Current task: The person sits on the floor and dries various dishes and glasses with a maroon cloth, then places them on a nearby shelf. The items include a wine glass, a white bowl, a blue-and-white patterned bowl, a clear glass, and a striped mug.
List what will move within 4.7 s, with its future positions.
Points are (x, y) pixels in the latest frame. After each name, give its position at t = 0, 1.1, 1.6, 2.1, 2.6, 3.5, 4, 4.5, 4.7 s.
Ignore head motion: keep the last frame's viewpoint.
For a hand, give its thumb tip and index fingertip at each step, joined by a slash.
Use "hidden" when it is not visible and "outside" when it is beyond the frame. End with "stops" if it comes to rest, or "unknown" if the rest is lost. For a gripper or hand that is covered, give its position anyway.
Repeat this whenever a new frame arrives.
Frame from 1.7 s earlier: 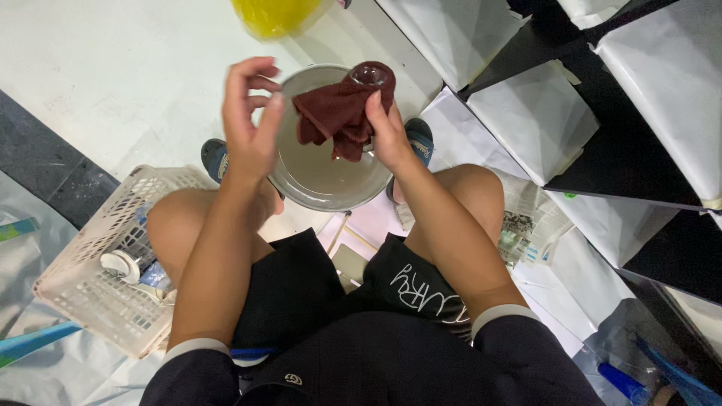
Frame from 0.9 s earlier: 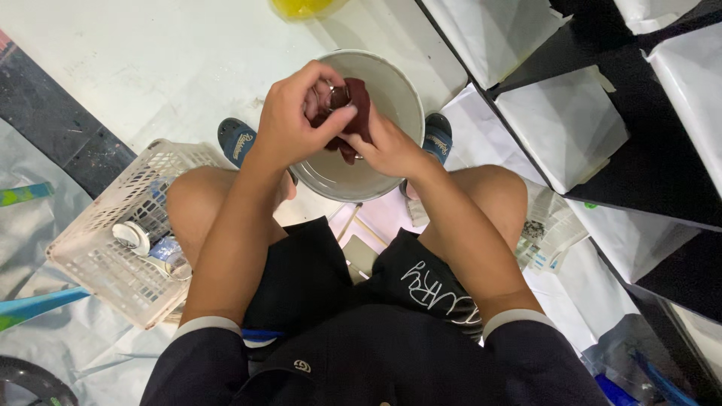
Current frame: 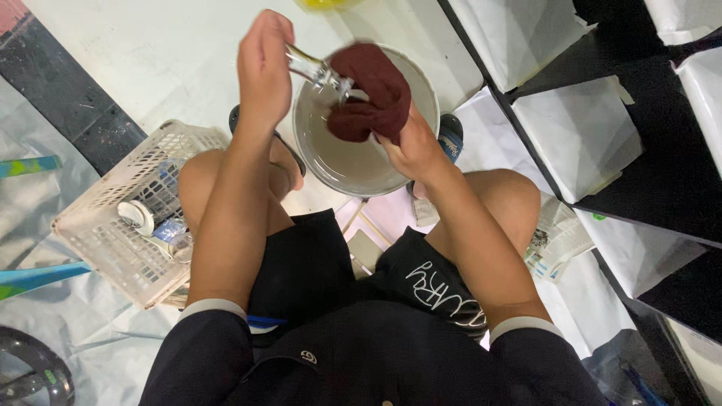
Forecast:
maroon cloth: (375, 92) (376, 128) (371, 117) (375, 114) (366, 151) (383, 85) (394, 98) (397, 90) (418, 71)
small clear stemmed glass: (314, 71) (357, 100) (346, 95) (354, 93) (349, 109) (350, 95) (367, 96) (375, 115) (348, 72)
left hand: (273, 22)/(287, 47) (374, 94)/(366, 91) (321, 46)/(333, 66) (332, 43)/(341, 64) (375, 100)/(364, 105) (328, 51)/(346, 79) (361, 79)/(359, 74) (405, 122)/(389, 99) (373, 81)/(356, 75)
right hand: (374, 129)/(367, 97) (352, 144)/(361, 134) (398, 102)/(368, 85) (392, 118)/(377, 81) (351, 132)/(344, 118) (346, 146)/(374, 87) (400, 75)/(390, 72) (379, 80)/(381, 86) (448, 51)/(421, 54)

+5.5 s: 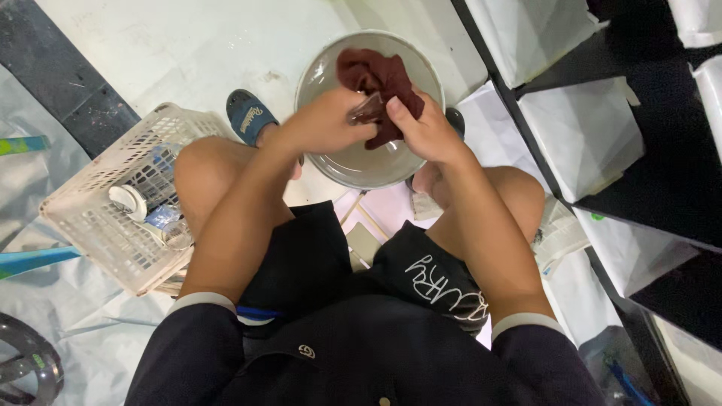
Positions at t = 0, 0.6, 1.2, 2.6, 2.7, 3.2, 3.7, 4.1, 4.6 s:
maroon cloth: (381, 88) (434, 76) (367, 87) (393, 116) (383, 102) (364, 109) (402, 94) (421, 75) (535, 70)
small clear stemmed glass: (364, 111) (339, 58) hidden hidden hidden hidden (375, 106) (363, 90) outside
left hand: (377, 129)/(374, 119) (335, 47)/(355, 46) (373, 84)/(368, 53) (385, 97)/(368, 82) (356, 82)/(365, 53) (354, 91)/(363, 78) (365, 88)/(369, 68) (343, 73)/(335, 67) outside
right hand: (390, 101)/(377, 97) (430, 86)/(438, 68) (389, 135)/(376, 132) (433, 73)/(389, 86) (434, 67)/(389, 79) (365, 133)/(369, 97) (424, 82)/(401, 68) (462, 53)/(414, 37) (602, 59)/(550, 12)

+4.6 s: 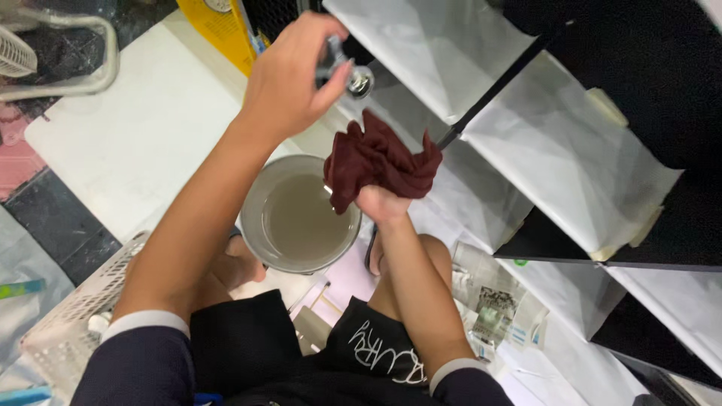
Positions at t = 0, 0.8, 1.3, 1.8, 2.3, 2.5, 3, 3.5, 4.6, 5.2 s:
maroon cloth: (378, 164) (383, 158) (382, 147) (336, 159) (288, 200) (292, 206) (283, 209) (311, 237) (251, 247) (203, 292)
small clear stemmed glass: (344, 68) outside outside hidden hidden hidden hidden hidden hidden hidden
left hand: (342, 69)/(333, 41) outside outside (311, 185)/(309, 164) (259, 213)/(257, 207) (268, 213)/(273, 207) (237, 199)/(238, 192) (300, 225)/(296, 197) (129, 257)/(128, 260) (236, 290)/(193, 270)
right hand: (421, 148)/(372, 128) (429, 135)/(370, 117) (433, 126)/(372, 109) (356, 167)/(327, 148) (314, 175)/(315, 159) (311, 172)/(301, 171) (337, 175)/(310, 199) (297, 222)/(290, 213) (209, 279)/(210, 263) (172, 323)/(177, 300)

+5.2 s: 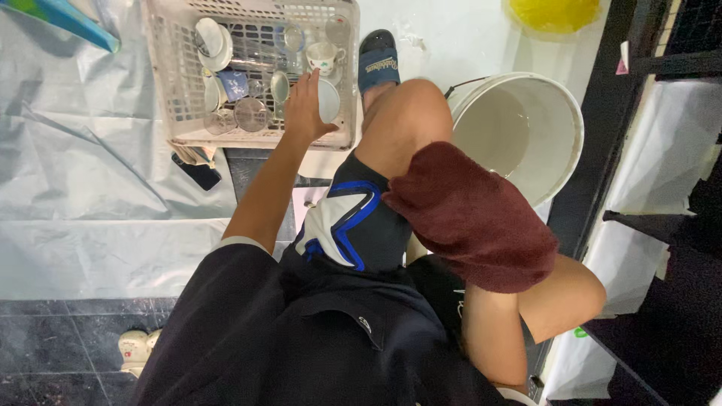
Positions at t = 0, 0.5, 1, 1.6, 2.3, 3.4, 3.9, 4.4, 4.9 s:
maroon cloth: (474, 217) (513, 236) (674, 206) (665, 205) (591, 201) (569, 184) (558, 181) (587, 201) (608, 194)
blue-and-white patterned porcelain lid: (323, 100) (334, 88) (438, 116) (594, 160) (674, 237) (623, 157) (601, 180) (666, 186) (672, 203)
left hand: (333, 130)/(314, 69) (339, 110)/(323, 39) unknown
right hand: (398, 202)/(412, 178) (449, 206)/(458, 186) (629, 209)/(640, 197) (631, 195)/(649, 182) (545, 195)/(578, 163) (532, 180)/(558, 170) (529, 178)/(564, 145) (559, 177)/(596, 169) (538, 202)/(616, 150)

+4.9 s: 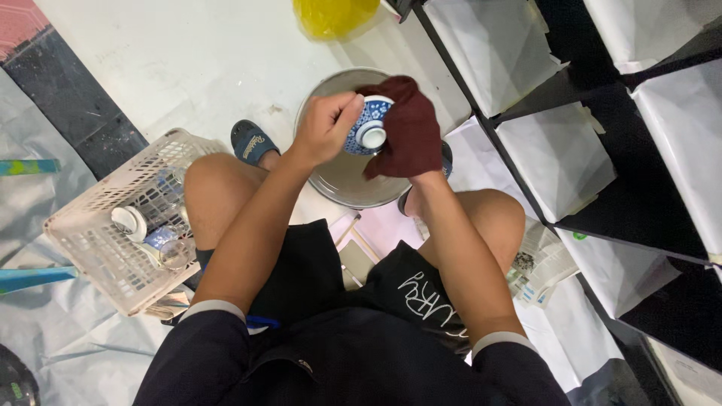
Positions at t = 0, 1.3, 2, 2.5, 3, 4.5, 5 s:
maroon cloth: (406, 130) (407, 137) (387, 148) (416, 137) (374, 145) (408, 136) (402, 131)
blue-and-white patterned porcelain lid: (369, 125) (371, 138) (368, 108) (374, 141) (357, 96) (373, 131) (361, 111)
left hand: (364, 105)/(350, 121) (359, 107)/(363, 128) (342, 101)/(356, 112) (360, 105)/(368, 122) (325, 94)/(344, 102) (371, 120)/(365, 138) (330, 89)/(348, 107)
right hand: (369, 173)/(370, 100) (373, 168)/(380, 111) (357, 154)/(370, 109) (387, 177)/(385, 106) (331, 163)/(364, 112) (371, 150)/(374, 120) (353, 156)/(383, 81)

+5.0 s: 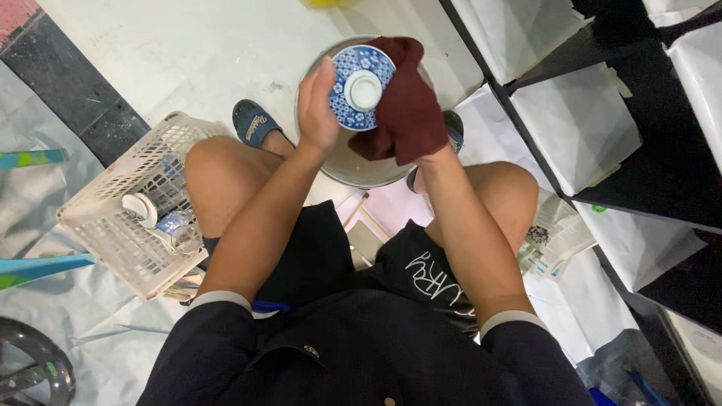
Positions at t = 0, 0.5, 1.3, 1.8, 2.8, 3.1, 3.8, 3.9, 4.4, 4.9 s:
maroon cloth: (405, 107) (387, 114) (410, 116) (407, 122) (393, 140) (405, 132) (463, 84) (472, 88) (428, 111) (415, 121)
blue-and-white patterned porcelain lid: (361, 88) (359, 103) (387, 84) (382, 97) (369, 129) (367, 118) (361, 91) (364, 90) (402, 84) (389, 87)
left hand: (327, 65)/(348, 84) (354, 73)/(367, 95) (390, 90)/(372, 59) (393, 116)/(386, 70) (365, 97)/(397, 90) (378, 104)/(409, 98) (327, 64)/(376, 45) (320, 60)/(382, 52) (373, 100)/(382, 93) (371, 92)/(362, 100)
right hand: (353, 137)/(383, 52) (356, 120)/(371, 67) (413, 86)/(406, 65) (386, 98)/(396, 76) (370, 127)/(366, 100) (384, 113)/(387, 84) (482, 93)/(459, 64) (448, 98)/(436, 72) (394, 102)/(406, 66) (409, 97)/(413, 74)

